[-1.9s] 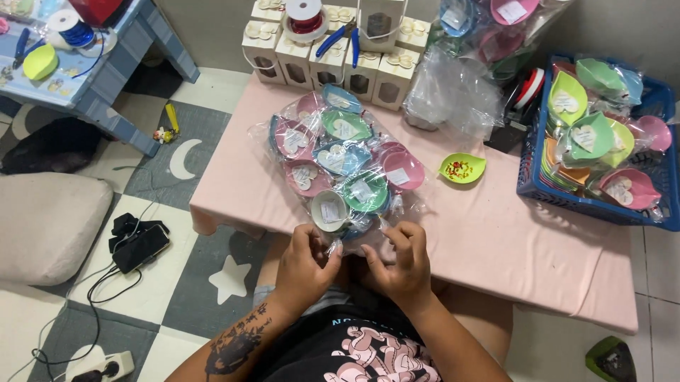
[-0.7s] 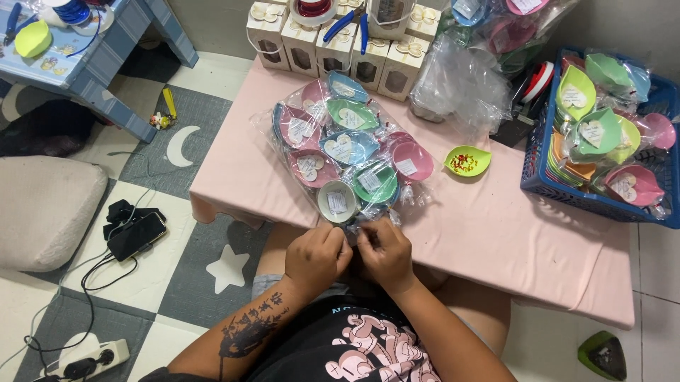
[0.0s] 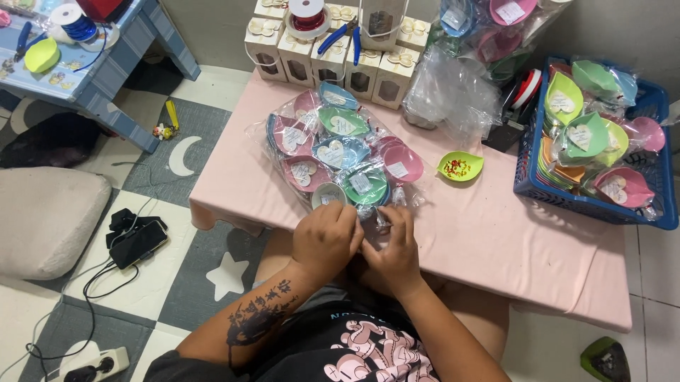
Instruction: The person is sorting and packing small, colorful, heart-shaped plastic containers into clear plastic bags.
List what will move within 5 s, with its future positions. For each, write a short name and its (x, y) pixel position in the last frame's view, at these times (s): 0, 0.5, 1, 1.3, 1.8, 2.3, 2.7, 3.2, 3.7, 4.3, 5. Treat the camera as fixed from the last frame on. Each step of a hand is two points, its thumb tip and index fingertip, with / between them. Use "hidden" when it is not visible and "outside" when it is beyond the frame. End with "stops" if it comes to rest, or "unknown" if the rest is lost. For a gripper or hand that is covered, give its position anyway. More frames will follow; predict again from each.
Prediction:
clear plastic bag of colorful dishes: (339, 157) (331, 157) (333, 167) (335, 166) (347, 181) (354, 187) (360, 188) (421, 128) (441, 149) (443, 133) (439, 136)
left hand: (356, 217)/(346, 225) (372, 223)/(360, 223) (271, 134)/(252, 117) (286, 144)/(266, 123) (302, 197)/(277, 182) (399, 125)/(383, 114) (415, 134)/(381, 162) (415, 64)/(411, 51) (390, 159)/(372, 87) (394, 131)/(382, 71) (380, 131)/(380, 131)
right hand: (360, 232)/(381, 208) (376, 215)/(383, 200) (410, 202)/(429, 195) (414, 176)/(420, 158) (410, 162)/(429, 146) (474, 197)/(464, 218) (407, 238)/(399, 231) (461, 188)/(472, 172) (488, 191)/(505, 156) (411, 157)/(420, 123) (408, 149)/(398, 141)

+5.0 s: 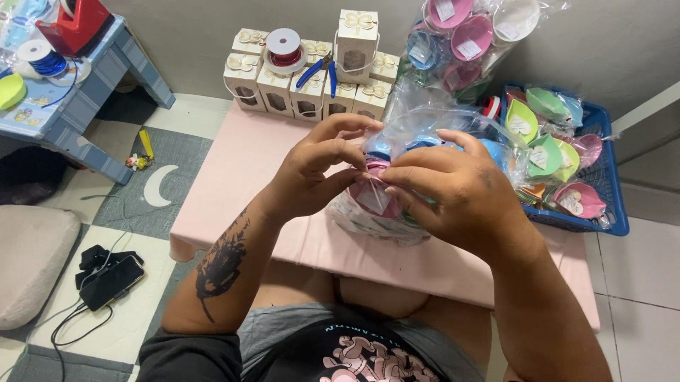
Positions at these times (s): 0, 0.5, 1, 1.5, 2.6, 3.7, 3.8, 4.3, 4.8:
clear plastic bag of colorful dishes: (420, 175) (419, 177) (427, 176) (429, 174) (427, 176) (421, 180) (423, 180) (431, 182) (441, 185)
left hand: (366, 172)/(366, 172) (388, 189)/(387, 125) (386, 166)/(389, 133) (385, 157)/(392, 140) (387, 136)/(404, 136) (390, 175)/(402, 170) (394, 181)/(402, 171) (423, 190)/(402, 178) (418, 184)/(398, 173)
right hand: (392, 186)/(383, 179) (395, 187)/(401, 150) (404, 180)/(387, 168) (401, 176)/(396, 170) (404, 175)/(392, 163) (405, 175)/(417, 145) (404, 175)/(416, 147) (434, 178)/(433, 165) (454, 198)/(467, 159)

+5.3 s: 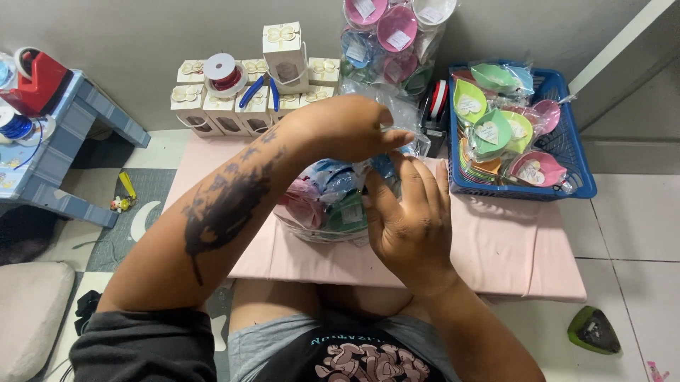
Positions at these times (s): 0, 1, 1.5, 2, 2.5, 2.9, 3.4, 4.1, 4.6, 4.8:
left hand: (412, 144)/(388, 137) (433, 133)/(426, 139) (433, 135)/(434, 143) (415, 134)/(418, 147) (334, 127)/(314, 155) (330, 146)/(329, 158) (339, 142)/(339, 154) (325, 179)/(336, 175) (336, 168)/(340, 164) (337, 165)/(342, 161)
right hand: (366, 196)/(365, 174) (373, 192)/(370, 171) (375, 194)/(370, 172) (375, 190)/(369, 172) (373, 183)/(361, 163) (336, 216)/(363, 171) (338, 197)/(362, 169) (342, 184)/(362, 168) (343, 199)/(351, 176) (341, 200)/(353, 184)

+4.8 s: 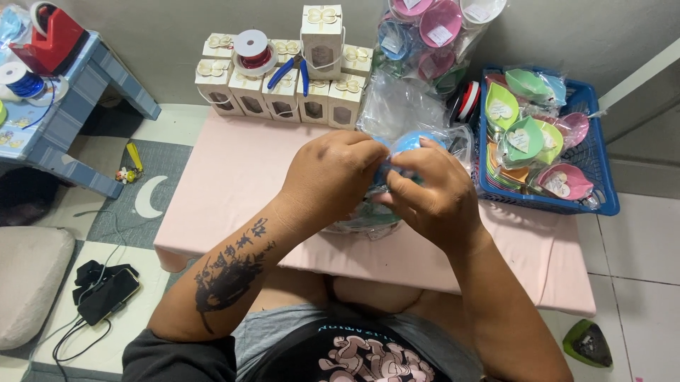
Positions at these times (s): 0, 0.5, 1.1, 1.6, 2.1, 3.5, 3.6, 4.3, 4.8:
clear plastic bag of colorful dishes: (387, 180) (388, 178) (385, 180) (386, 184) (387, 182) (385, 177) (386, 177) (384, 177) (371, 169)
left hand: (374, 158)/(381, 155) (375, 167)/(382, 159) (400, 193)/(388, 168) (379, 185)/(387, 166) (385, 175)/(389, 167) (380, 180)/(382, 169) (379, 179)/(383, 170) (373, 176)/(380, 173) (352, 170)/(357, 164)
right hand: (376, 194)/(389, 180) (373, 184)/(397, 144) (380, 173)/(391, 160) (396, 187)/(393, 166) (399, 175)/(394, 168) (398, 178)/(397, 166) (398, 176)/(392, 175) (394, 176)/(391, 176) (480, 120)/(477, 107)

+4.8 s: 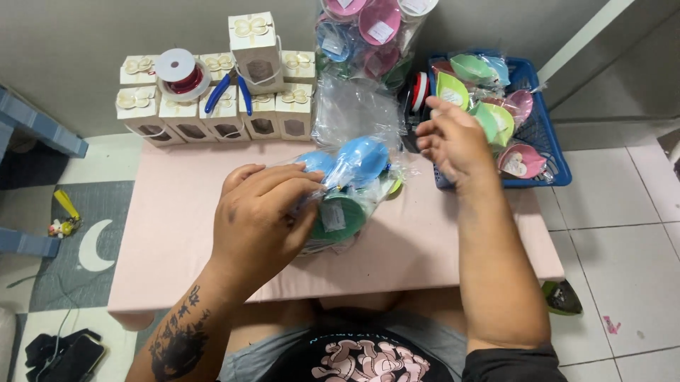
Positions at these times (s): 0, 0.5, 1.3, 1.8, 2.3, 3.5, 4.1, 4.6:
piece of clear tape: hidden hidden hidden hidden (416, 138) (414, 136) (414, 140) (410, 160)
right hand: (434, 115)/(429, 101) (420, 124)/(427, 120) (420, 126)/(414, 134) (418, 126)/(413, 123) (416, 145)/(412, 143) (415, 137)/(408, 145) (412, 147)/(408, 149) (412, 149)/(411, 144)

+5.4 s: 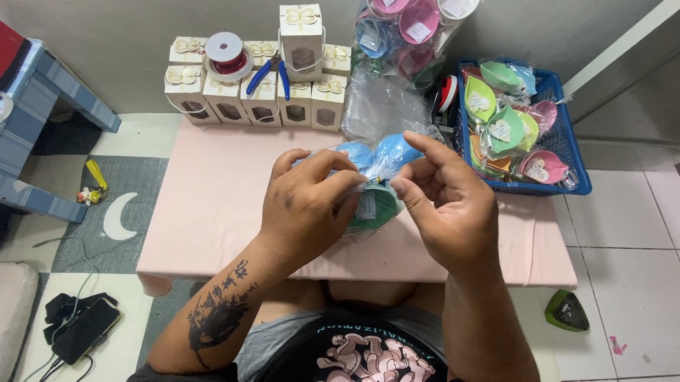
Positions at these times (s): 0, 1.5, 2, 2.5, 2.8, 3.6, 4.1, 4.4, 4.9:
piece of clear tape: (401, 168) (374, 169) (377, 167) (377, 162) (378, 162) (380, 163) (379, 169) (379, 168) hidden
left hand: (354, 187)/(359, 184) (357, 184)/(362, 181) (353, 179)/(363, 180) (353, 181)/(366, 166) (356, 171)/(351, 171) (351, 166)/(365, 166) (355, 167)/(364, 163) (358, 171)/(366, 162) (365, 168)/(367, 156)
right hand: (395, 180)/(409, 136) (390, 171)/(374, 170) (386, 168)/(369, 169) (388, 173)/(384, 154) (385, 175)/(386, 153) (381, 180)/(397, 148) (375, 183)/(406, 159) (380, 185)/(408, 161) (375, 201)/(407, 170)

